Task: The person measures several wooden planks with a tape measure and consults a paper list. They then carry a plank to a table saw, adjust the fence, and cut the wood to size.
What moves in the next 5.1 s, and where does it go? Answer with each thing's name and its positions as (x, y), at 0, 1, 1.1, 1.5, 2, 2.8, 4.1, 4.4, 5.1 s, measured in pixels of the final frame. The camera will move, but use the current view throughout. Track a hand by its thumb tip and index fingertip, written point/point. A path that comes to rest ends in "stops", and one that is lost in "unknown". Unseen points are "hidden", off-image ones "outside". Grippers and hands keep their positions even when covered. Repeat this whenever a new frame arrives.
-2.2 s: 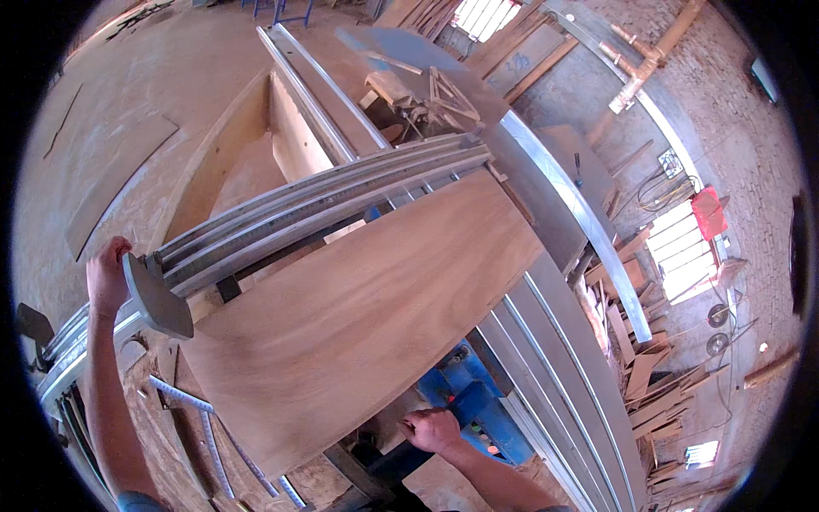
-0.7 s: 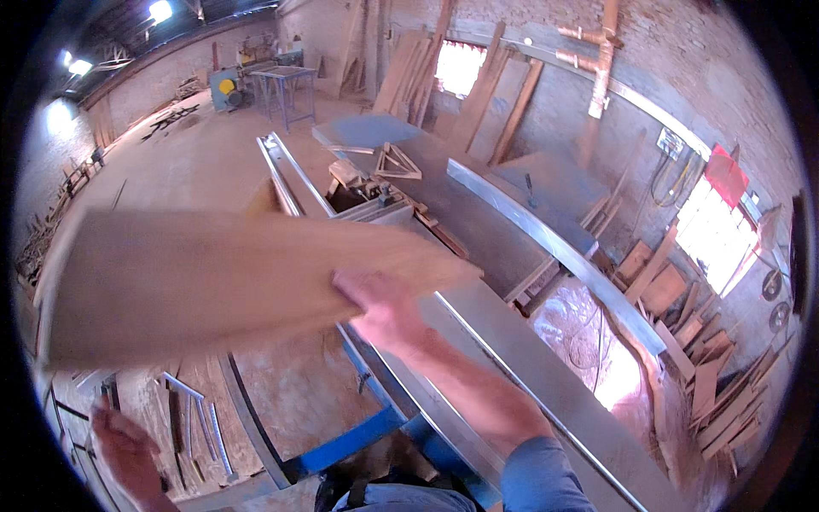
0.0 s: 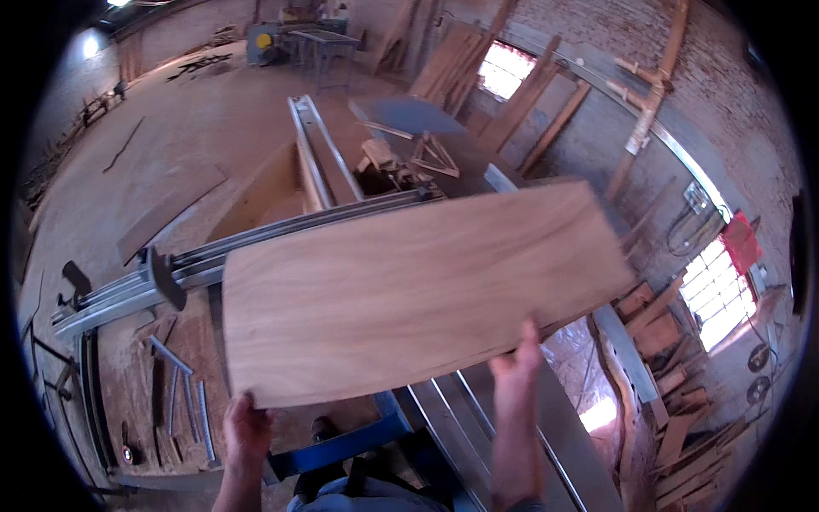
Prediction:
wide wooden plank: (416, 292) (357, 355) (362, 353) (369, 339) (338, 325) (357, 327) (348, 320) stops
left hand: (245, 393)/(248, 389) (226, 471)/(226, 468) (233, 464)/(235, 460) (233, 427)/(232, 417) (210, 405)/(210, 399) (240, 282)/(228, 256) (270, 267)/(262, 254) (268, 272)/(259, 255) (262, 273)/(255, 258)
right hand: (536, 321)/(527, 302) (432, 355)/(421, 347) (439, 347)/(428, 338) (463, 348)/(449, 343) (424, 337)/(406, 335) (390, 354)/(373, 364) (403, 341)/(400, 363) (381, 358)/(370, 377) (348, 363)/(340, 377)

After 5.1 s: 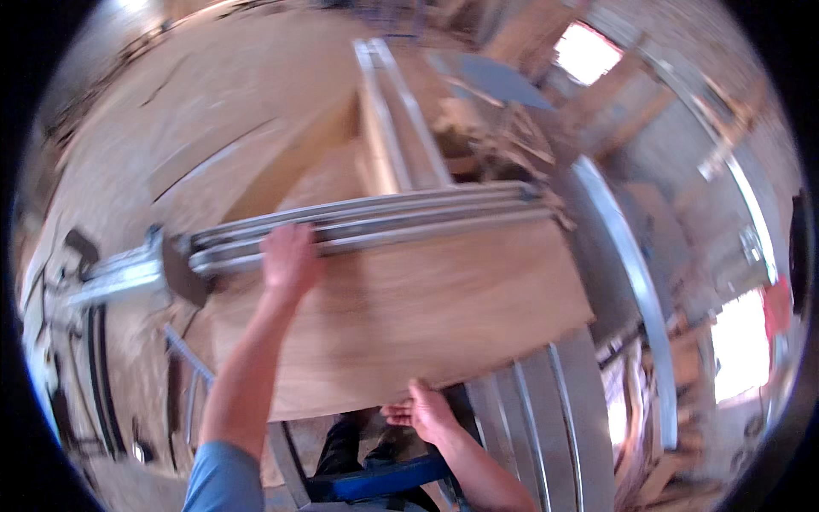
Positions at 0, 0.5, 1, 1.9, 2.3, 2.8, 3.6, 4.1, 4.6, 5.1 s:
wide wooden plank: (403, 320) (409, 299) (408, 297) (406, 319) (400, 307) (403, 320) (461, 388) (421, 382) (408, 387) (408, 387)
orange and black tape measure: (141, 451) (141, 451) (141, 451) (141, 451) (141, 451) (141, 451) (141, 451) (141, 451) (140, 455) outside
left hand: (312, 259)/(304, 237) (322, 254)/(315, 224) (318, 251)/(309, 223) (330, 250)/(324, 238) (231, 339)/(214, 339) (231, 402)/(239, 410) (248, 467)/(234, 463) (182, 444)/(169, 428) (150, 462)/(139, 446) outside
right hand: (409, 381)/(394, 392) (459, 330)/(477, 312) (454, 329)/(472, 310) (467, 334)/(482, 317) (472, 328)/(486, 309) (508, 325)/(516, 308) (651, 379)/(621, 364) (495, 457)/(477, 450) outside outside

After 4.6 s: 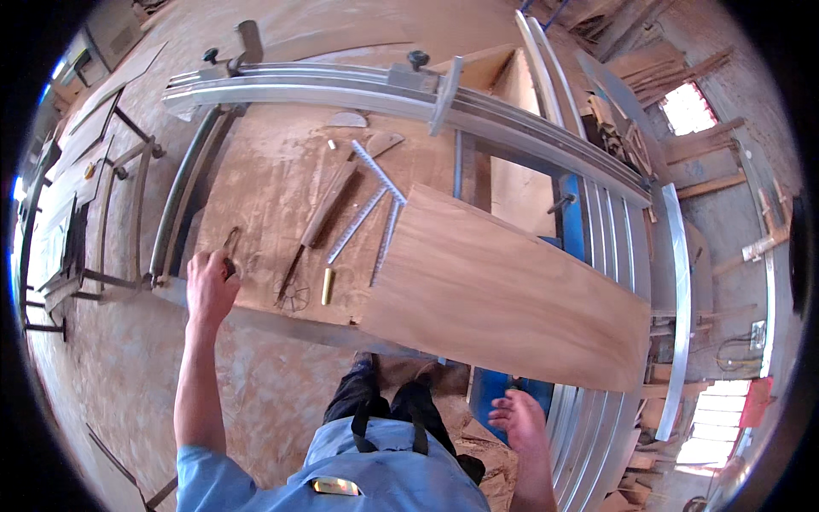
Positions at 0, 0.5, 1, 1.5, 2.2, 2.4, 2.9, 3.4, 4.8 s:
orange and black tape measure: (225, 268) (472, 410) (529, 447) (622, 439) (625, 406) (612, 403) (621, 396) (610, 390) (604, 388)
left hand: (232, 280)/(229, 257) (465, 427)/(472, 396) (482, 431)/(483, 423) (309, 311)/(305, 298) (315, 304)/(312, 296) (300, 290)/(300, 288) (284, 274)/(286, 274) (286, 272)/(288, 268) (297, 264)/(296, 261)
right hand: (518, 393)/(506, 394) (468, 403)/(452, 382) (522, 460)/(512, 432) (597, 435)/(597, 435) (613, 401)/(612, 402) (616, 401)/(616, 401) (628, 393)/(627, 396) (623, 392)/(622, 397) (621, 390)/(621, 394)

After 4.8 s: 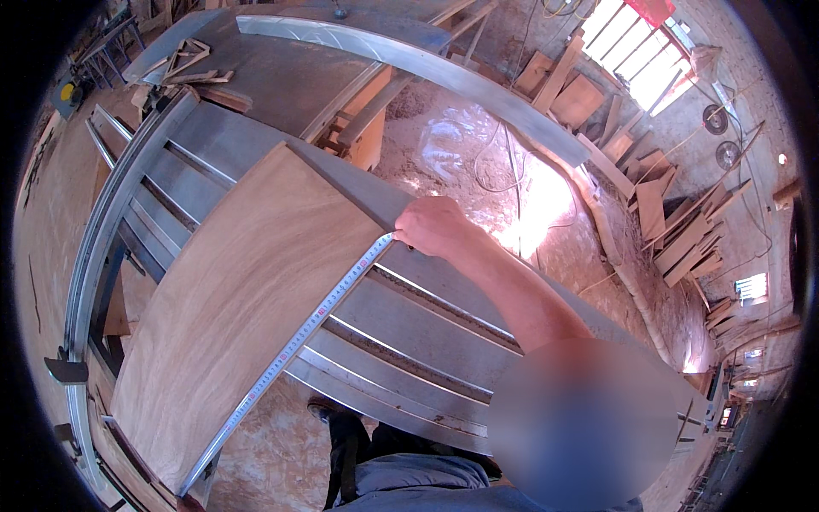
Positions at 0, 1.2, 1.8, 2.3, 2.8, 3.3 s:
orange and black tape measure: (407, 238) (338, 361) outside (181, 480) (164, 478) hidden
left hand: (172, 481)/(174, 478) (186, 489)/(191, 484) outside/(218, 507) outside outside outside
right hand: (399, 238)/(414, 233) (375, 299)/(384, 288) (230, 503)/(242, 501) (166, 487)/(171, 481) (155, 485)/(153, 475) outside/(136, 506)

